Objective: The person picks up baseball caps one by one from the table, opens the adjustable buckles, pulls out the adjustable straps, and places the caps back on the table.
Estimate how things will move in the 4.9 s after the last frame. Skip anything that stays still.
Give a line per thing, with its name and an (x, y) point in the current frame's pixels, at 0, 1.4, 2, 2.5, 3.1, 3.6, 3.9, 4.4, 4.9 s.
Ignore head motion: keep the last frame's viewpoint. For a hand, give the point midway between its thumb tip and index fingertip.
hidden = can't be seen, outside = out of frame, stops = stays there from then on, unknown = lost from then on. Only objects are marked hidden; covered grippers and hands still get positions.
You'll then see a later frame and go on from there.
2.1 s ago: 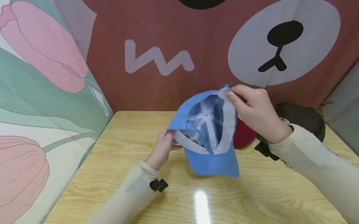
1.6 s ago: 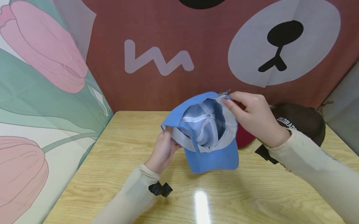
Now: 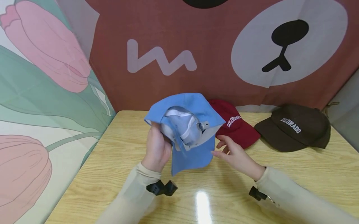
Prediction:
light blue baseball cap: (185, 129) (188, 133) (185, 135) (183, 138) (181, 142) (178, 136) (176, 132) (175, 128) (174, 128)
left hand: (161, 111) (157, 113) (147, 115) (157, 119) (163, 127) (167, 131) stops
right hand: (216, 145) (214, 167) (212, 165) (207, 162) (200, 159) (193, 154) (189, 150) (189, 144) (199, 146)

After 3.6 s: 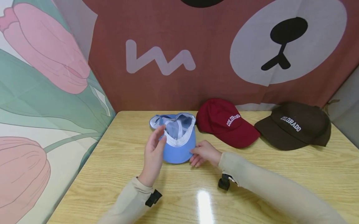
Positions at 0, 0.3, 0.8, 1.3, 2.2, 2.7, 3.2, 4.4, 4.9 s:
light blue baseball cap: (177, 136) (175, 132) (174, 127) (171, 125) stops
dark red baseball cap: (226, 123) (226, 123) (226, 123) (226, 123) (226, 123) (226, 123) (226, 123) (224, 121) (222, 113)
left hand: (166, 131) (166, 131) (167, 134) (166, 133) (167, 136) (171, 139) (177, 144) (181, 148) (182, 148)
right hand: (192, 154) (189, 149) (189, 144) (199, 145) (231, 151) (242, 148) (249, 144) (248, 137) (257, 129)

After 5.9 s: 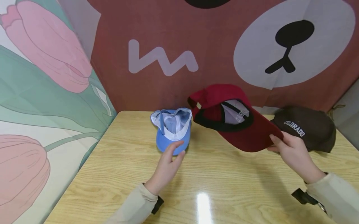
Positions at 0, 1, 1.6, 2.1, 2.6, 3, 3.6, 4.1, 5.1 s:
dark red baseball cap: (231, 116) (217, 125) (216, 128) (217, 130) (218, 136) (203, 146) (206, 151) (224, 146) (228, 149)
left hand: (185, 147) (180, 130) (179, 125) (182, 125) (187, 126) (187, 120) (198, 132) (210, 146) (217, 144)
right hand: (271, 135) (268, 141) (262, 143) (262, 142) (256, 148) (248, 148) (219, 134) (230, 127) (225, 135)

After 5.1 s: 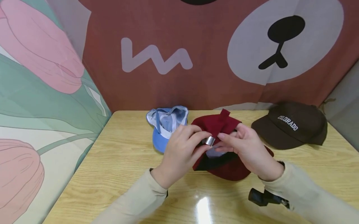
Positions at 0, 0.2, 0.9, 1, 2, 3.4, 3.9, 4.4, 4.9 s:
dark red baseball cap: (223, 146) (223, 147) (221, 149) (221, 149) (215, 157) (212, 147) (206, 146) (206, 153) (211, 149)
left hand: (212, 141) (212, 144) (212, 148) (212, 148) (198, 130) (203, 116) (204, 112) (206, 115) (204, 118)
right hand: (220, 132) (218, 131) (218, 131) (219, 129) (216, 137) (220, 118) (217, 117) (219, 118) (222, 117)

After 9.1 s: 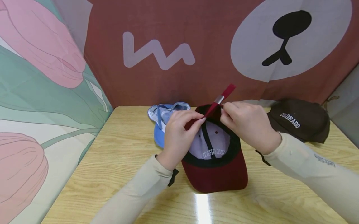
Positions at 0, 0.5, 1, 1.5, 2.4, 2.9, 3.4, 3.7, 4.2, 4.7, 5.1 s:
dark red baseball cap: (214, 149) (215, 149) (216, 149) (216, 149) (216, 143) (217, 143) (218, 142) (218, 141) (219, 141) (219, 138) (220, 133)
left hand: (206, 118) (206, 118) (205, 118) (205, 118) (207, 112) (208, 113) (208, 116) (208, 116) (206, 117) (205, 125) (205, 127)
right hand: (229, 114) (231, 113) (231, 113) (232, 113) (234, 107) (233, 108) (234, 107) (237, 107) (237, 106) (241, 105) (236, 105)

